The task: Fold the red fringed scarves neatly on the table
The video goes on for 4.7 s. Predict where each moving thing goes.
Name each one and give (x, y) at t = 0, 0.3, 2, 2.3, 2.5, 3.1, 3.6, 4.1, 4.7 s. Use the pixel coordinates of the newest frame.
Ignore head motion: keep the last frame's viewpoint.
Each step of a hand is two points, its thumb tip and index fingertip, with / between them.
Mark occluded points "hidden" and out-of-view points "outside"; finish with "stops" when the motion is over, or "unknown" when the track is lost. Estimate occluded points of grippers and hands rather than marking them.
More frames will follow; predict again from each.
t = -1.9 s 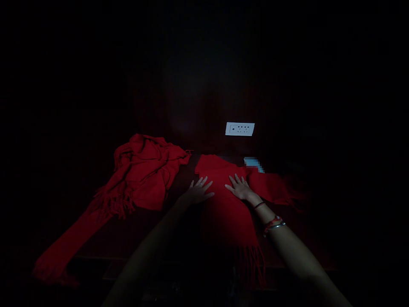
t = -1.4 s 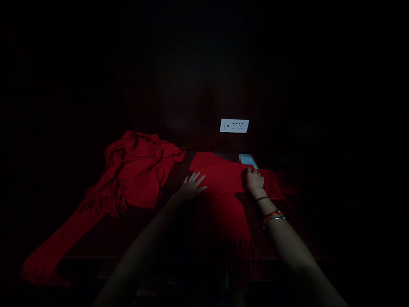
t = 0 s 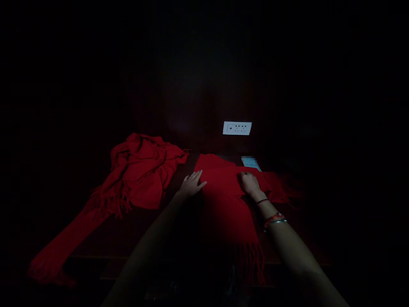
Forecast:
red fringed scarf: (225, 191) (226, 191) hidden hidden (226, 194) (226, 188) (249, 143) (280, 189) (234, 185)
left hand: (206, 182)/(202, 171) (206, 184)/(202, 173) (214, 192)/(219, 184) (214, 193)/(219, 184) (214, 193)/(218, 184) (193, 170)/(190, 162) (210, 177)/(212, 174) (239, 182)/(240, 179) (173, 177)/(179, 174)

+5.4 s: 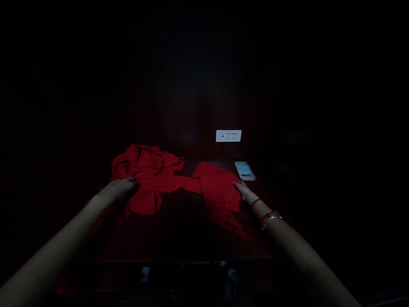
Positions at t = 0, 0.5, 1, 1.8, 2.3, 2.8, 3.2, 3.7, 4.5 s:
red fringed scarf: (214, 188) (216, 190) (218, 198) (219, 199) (219, 199) (212, 192) (210, 188) (214, 188) (215, 188)
right hand: (230, 182)/(231, 181) (237, 200)/(245, 179) (236, 208)/(238, 188) (232, 220)/(229, 205) (220, 195)/(221, 185) (208, 167)/(209, 166) (205, 163)/(203, 160) (210, 156)/(208, 153) (205, 164)/(207, 158)

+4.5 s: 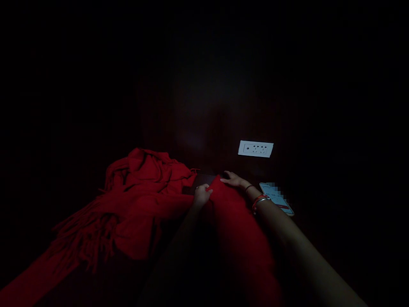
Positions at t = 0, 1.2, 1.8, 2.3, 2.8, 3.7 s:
right hand: (222, 181)/(223, 173) (226, 186)/(223, 178) (229, 198)/(228, 189) (240, 210)/(241, 198) (224, 198)/(220, 188) (224, 196)/(222, 188)

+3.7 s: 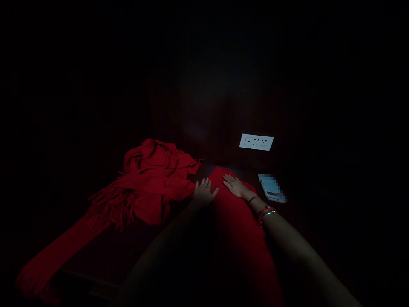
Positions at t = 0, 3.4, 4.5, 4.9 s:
left hand: (217, 189)/(212, 181) (213, 221)/(214, 206) (216, 238)/(224, 231) (198, 219)/(196, 202)
right hand: (224, 184)/(223, 177) (222, 206)/(221, 195) (229, 212)/(229, 206) (235, 220)/(235, 205)

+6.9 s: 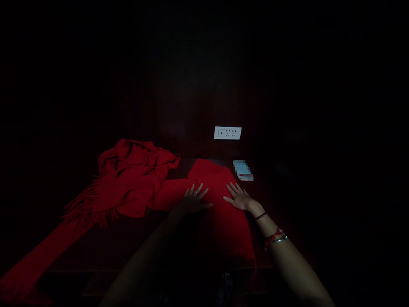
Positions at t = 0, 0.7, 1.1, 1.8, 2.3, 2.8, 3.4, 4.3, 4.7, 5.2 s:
red fringed scarf: (216, 198) (216, 198) (218, 201) (221, 204) (223, 202) (219, 201) (219, 201) (207, 192) (216, 199) (221, 200)
left hand: (211, 206)/(207, 188) (211, 205)/(207, 190) (208, 208)/(206, 194) (207, 208)/(212, 201) (213, 210)/(218, 205) (214, 208)/(212, 193) (201, 194)/(198, 183) (145, 165)/(152, 162) (203, 186)/(197, 158) (198, 159)/(201, 158)

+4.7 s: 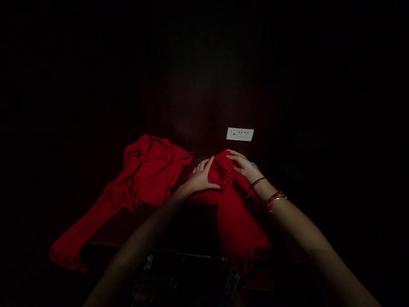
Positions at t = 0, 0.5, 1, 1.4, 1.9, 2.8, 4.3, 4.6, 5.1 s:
left hand: (218, 182)/(214, 156) (212, 157)/(214, 156) (220, 178)/(219, 174) (212, 173)/(207, 164) (207, 170)/(204, 164) (217, 167)/(219, 167) (213, 170)/(213, 162) stops
right hand: (226, 158)/(225, 151) (238, 168)/(236, 165) (233, 196)/(231, 186) (233, 190)/(230, 183) (236, 190)/(234, 183) (245, 191)/(242, 187) (243, 189)/(241, 188) stops

